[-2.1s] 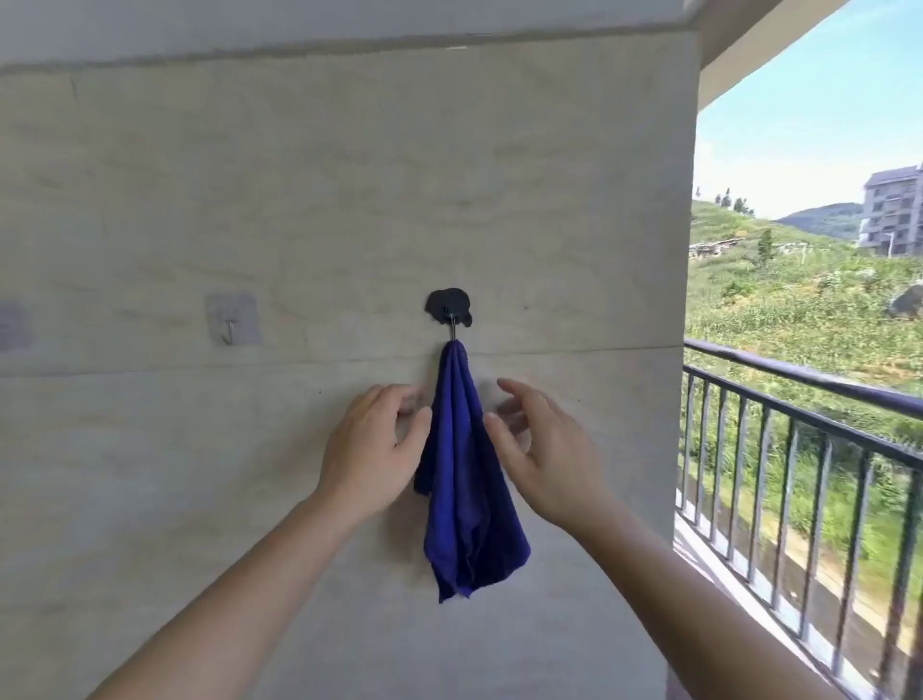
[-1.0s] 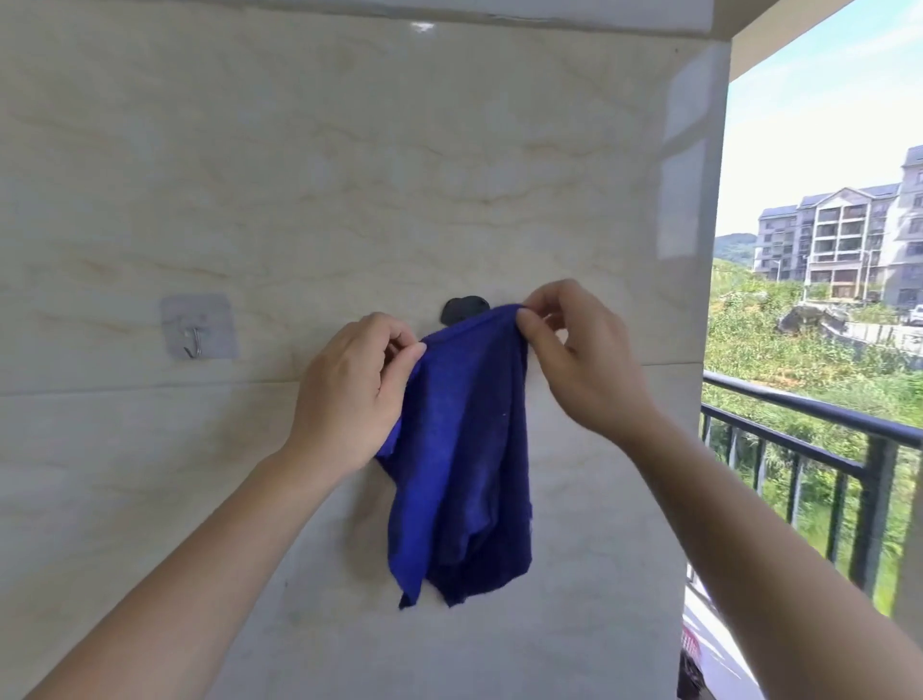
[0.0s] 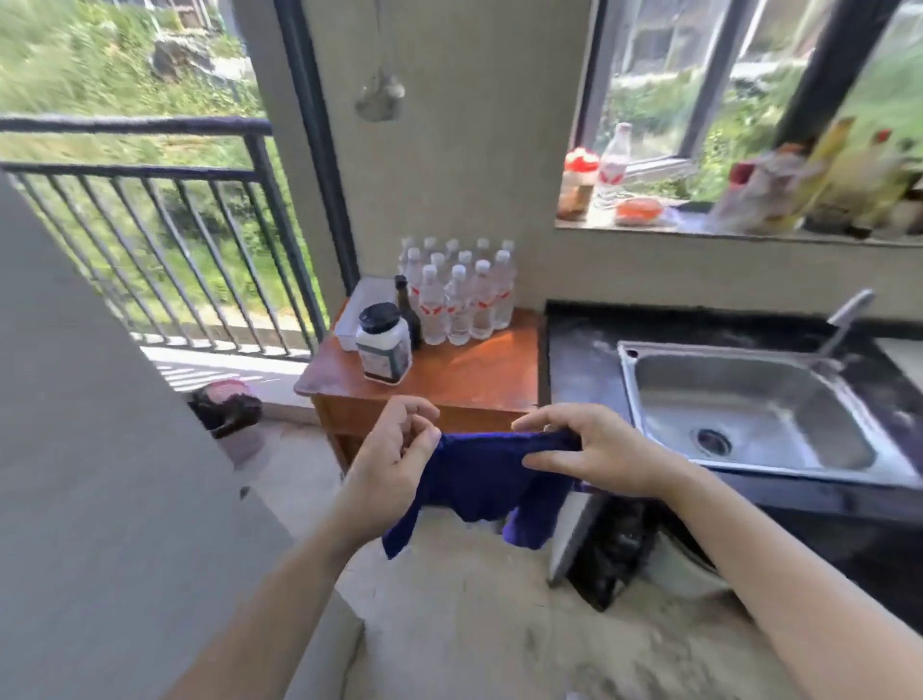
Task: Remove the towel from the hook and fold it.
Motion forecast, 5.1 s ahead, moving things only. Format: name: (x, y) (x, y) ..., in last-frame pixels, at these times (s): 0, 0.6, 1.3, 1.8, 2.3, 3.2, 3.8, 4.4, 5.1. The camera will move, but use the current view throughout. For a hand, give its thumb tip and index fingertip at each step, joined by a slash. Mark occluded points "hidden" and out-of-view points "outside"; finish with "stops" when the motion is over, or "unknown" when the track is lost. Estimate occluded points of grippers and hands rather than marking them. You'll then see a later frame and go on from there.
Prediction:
blue towel: (483, 481) outside hidden hidden outside outside outside outside outside
left hand: (430, 432)/(442, 422) outside unknown
right hand: (530, 462)/(513, 432) outside unknown

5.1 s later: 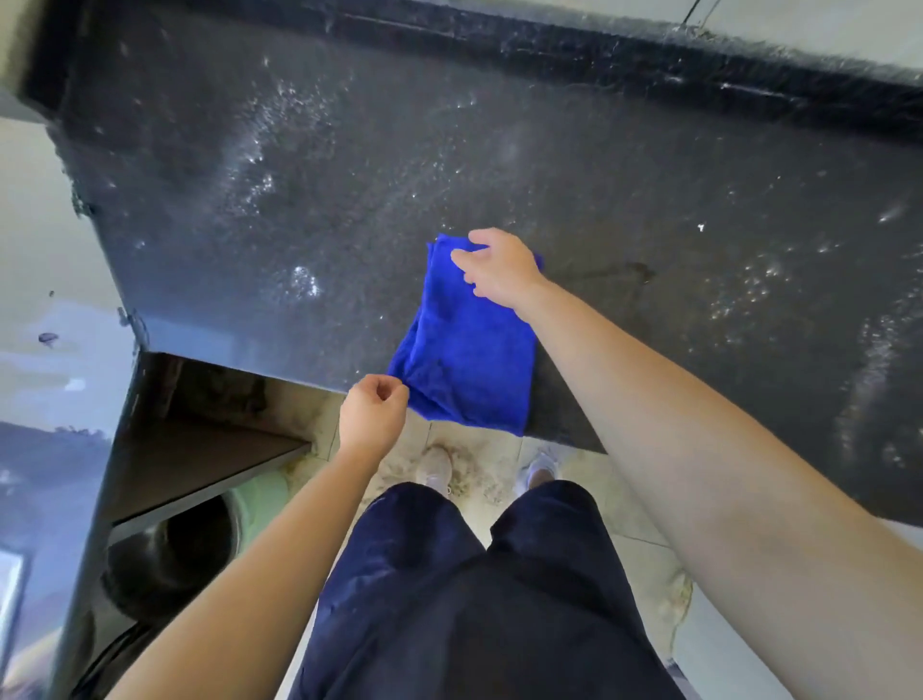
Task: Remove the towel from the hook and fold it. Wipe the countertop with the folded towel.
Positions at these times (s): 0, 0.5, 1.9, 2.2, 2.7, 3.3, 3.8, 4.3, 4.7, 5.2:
blue towel: (469, 343) (467, 338) (472, 331) (490, 368) (487, 359) (448, 361) (618, 408) outside outside outside
left hand: (398, 390)/(401, 390) (411, 390)/(390, 402) (450, 395)/(449, 349) (445, 439)/(456, 396) (454, 405)/(464, 381) (375, 409)/(377, 361) (466, 396)/(487, 349) (795, 461)/(792, 393) (844, 443)/(833, 387) (841, 354)/(838, 306)
right hand: (461, 255)/(469, 239) (509, 403)/(524, 441) (517, 371)/(525, 373) (554, 422)/(563, 431) (532, 365)/(535, 361) (464, 362)/(502, 346) (627, 421)/(625, 412) outside outside outside

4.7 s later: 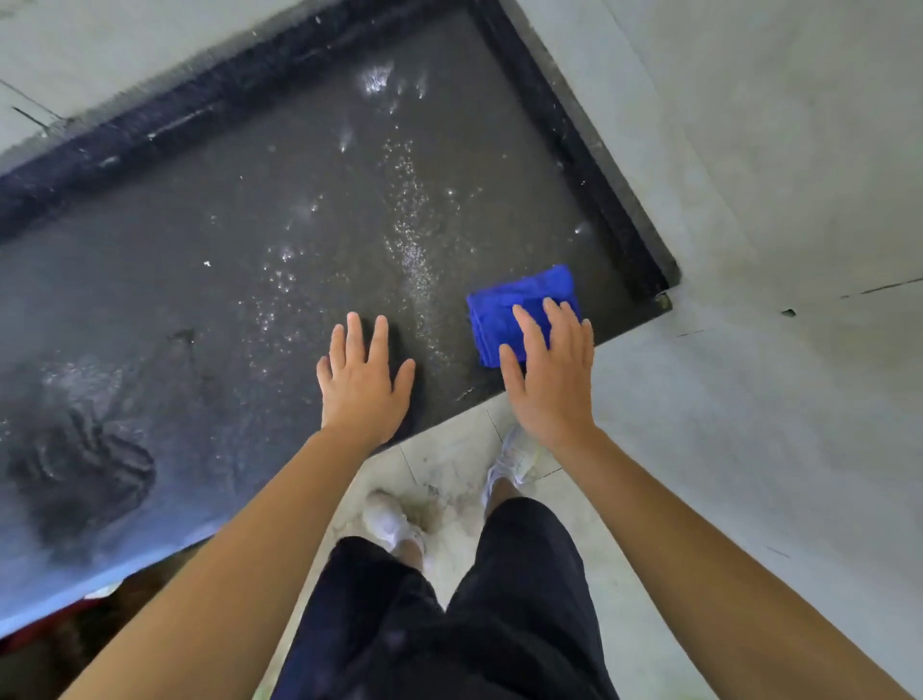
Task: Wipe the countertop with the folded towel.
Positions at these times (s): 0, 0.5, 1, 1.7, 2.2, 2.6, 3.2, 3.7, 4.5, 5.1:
blue towel: (522, 310) (528, 231) (510, 223) (573, 271) (545, 241) (449, 186) (465, 194) (425, 185) (374, 113) (367, 105)
left hand: (406, 360)/(376, 319) (374, 284)/(348, 246) (377, 276)/(354, 238) (375, 277)/(352, 238) (379, 277)/(355, 237) (378, 280)/(355, 242) (377, 276)/(357, 239) (337, 216)/(322, 209) (351, 185)/(295, 145) (334, 186)/(290, 152)
right hand: (511, 349)/(523, 319) (485, 242)/(517, 209) (478, 232)/(511, 194) (531, 273)/(571, 249) (522, 258)/(560, 218) (429, 209)/(459, 161) (436, 221)/(468, 171) (413, 221)/(423, 172) (366, 139)/(375, 97) (354, 129)/(357, 86)

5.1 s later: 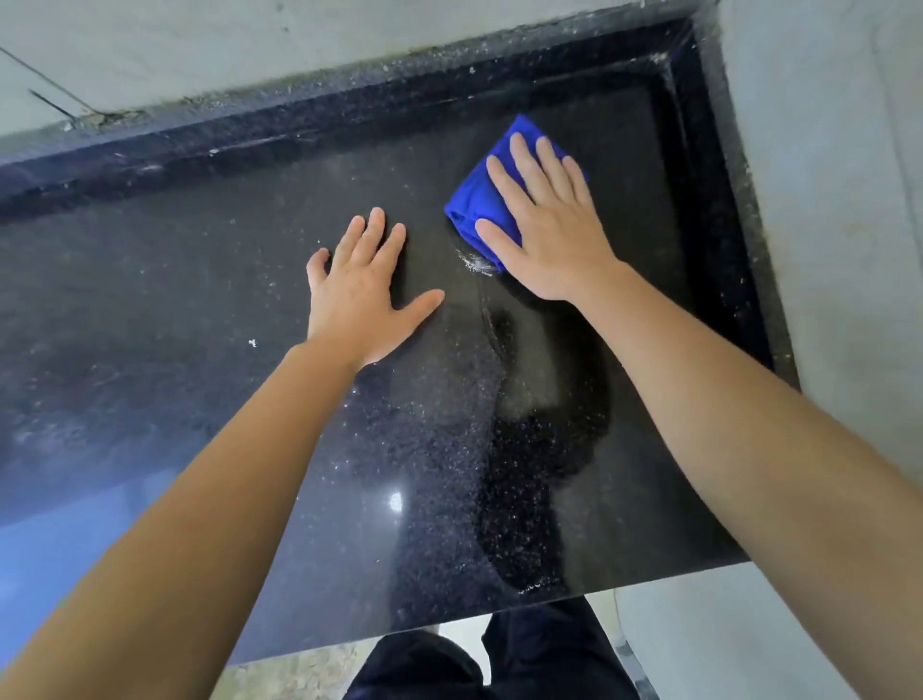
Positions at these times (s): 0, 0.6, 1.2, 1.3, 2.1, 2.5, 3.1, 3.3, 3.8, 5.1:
blue towel: (508, 193) (363, 206) (391, 191) (440, 204) (358, 258) (383, 263) (275, 198) (343, 168) (299, 301) (362, 519)
left hand: (440, 290)/(392, 223) (356, 314)/(320, 258) (353, 310)/(319, 255) (354, 310)/(321, 253) (219, 352)/(183, 305) (217, 351)/(177, 306) (219, 349)/(178, 305) (215, 348)/(176, 303) (215, 350)/(178, 304) (231, 366)/(181, 313)
right hand: (485, 224)/(501, 161) (348, 242)/(363, 188) (364, 226)/(385, 170) (420, 239)/(435, 181) (330, 301)/(349, 239) (367, 305)/(371, 244) (262, 228)/(274, 167) (312, 189)/(345, 134) (292, 340)/(289, 283) (349, 568)/(346, 505)

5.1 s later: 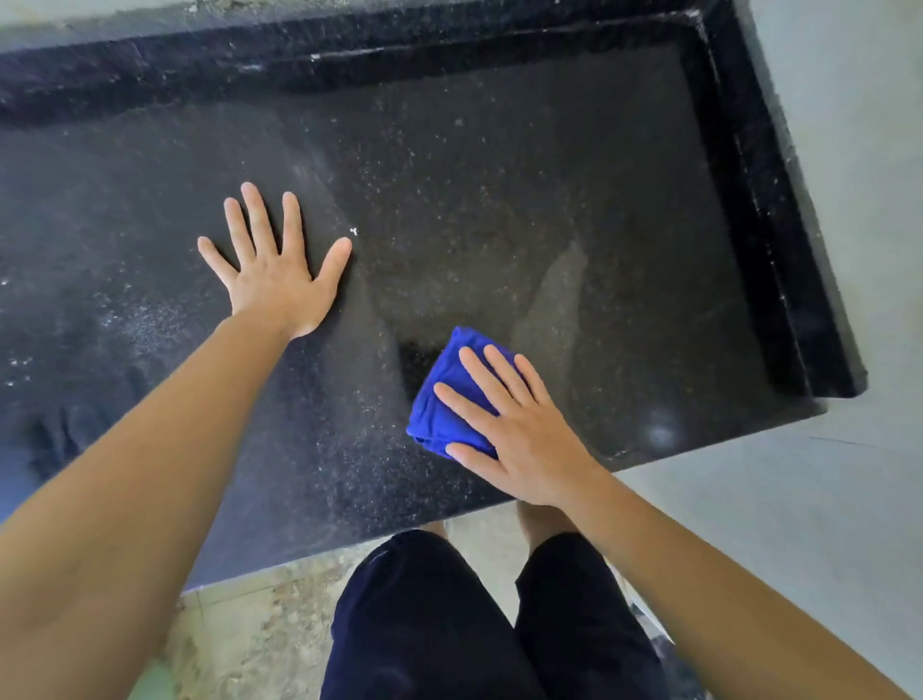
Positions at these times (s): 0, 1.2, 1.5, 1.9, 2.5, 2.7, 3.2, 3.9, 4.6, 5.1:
blue towel: (464, 394) (691, 387) (605, 463) (593, 438) (398, 256) (429, 405) (316, 223) (377, 292) (111, 149) (326, 77)
left hand: (343, 243)/(284, 200) (517, 504)/(468, 459) (506, 520)/(462, 471) (387, 519)/(337, 471) (268, 472)/(228, 427) (268, 447)/(227, 403) (269, 446)/(231, 400) (213, 398)/(143, 356) (141, 343)/(67, 319) (146, 342)/(71, 318)
right hand: (456, 439)/(447, 383) (652, 411)/(678, 367) (601, 503)/(590, 447) (567, 479)/(580, 419) (373, 291)/(394, 235) (408, 452)/(421, 389) (292, 254)/(307, 198) (378, 333)/(360, 279) (103, 181)/(92, 130) (270, 89)/(318, 48)

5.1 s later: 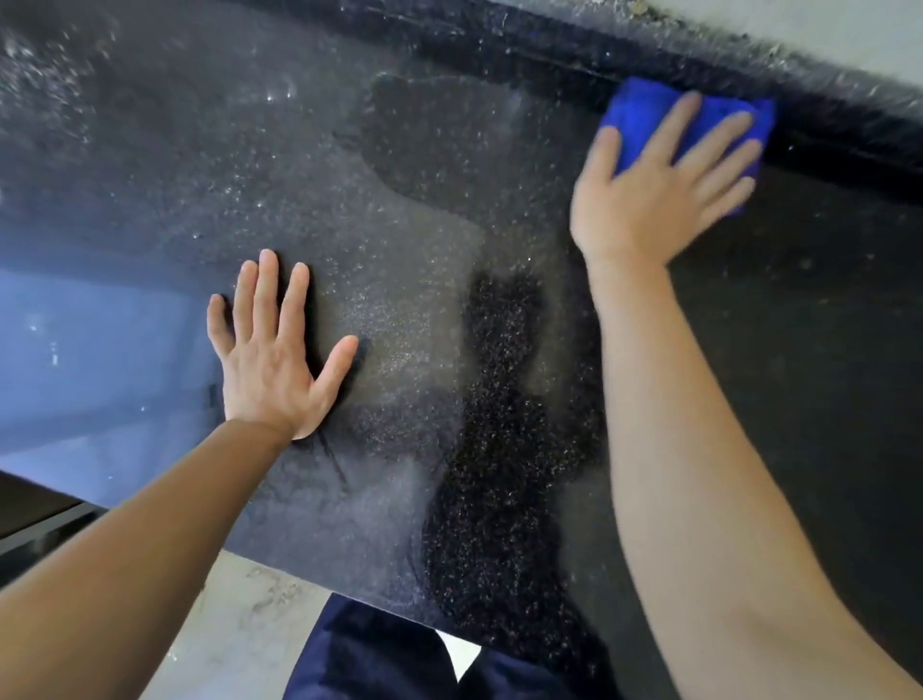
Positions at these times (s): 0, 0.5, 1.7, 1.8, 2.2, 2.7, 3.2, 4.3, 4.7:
blue towel: (685, 141) (553, 254) (473, 278) (471, 257) (459, 578) (744, 541) (922, 664) (891, 534) (921, 586)
left hand: (346, 333)/(294, 268) (347, 333)/(295, 267) (353, 332)/(294, 264) (351, 334)/(292, 265) (345, 346)/(281, 267) (531, 463)/(513, 364) (821, 457)/(832, 379) (768, 390)/(762, 320) (683, 392)/(685, 328)
right hand: (614, 130)/(696, 99) (528, 305)/(540, 239) (439, 319)/(461, 253) (424, 288)/(456, 226) (430, 622)/(449, 560) (682, 533)/(754, 508) (862, 664)/outside (833, 556)/(891, 504) (840, 542)/(914, 551)

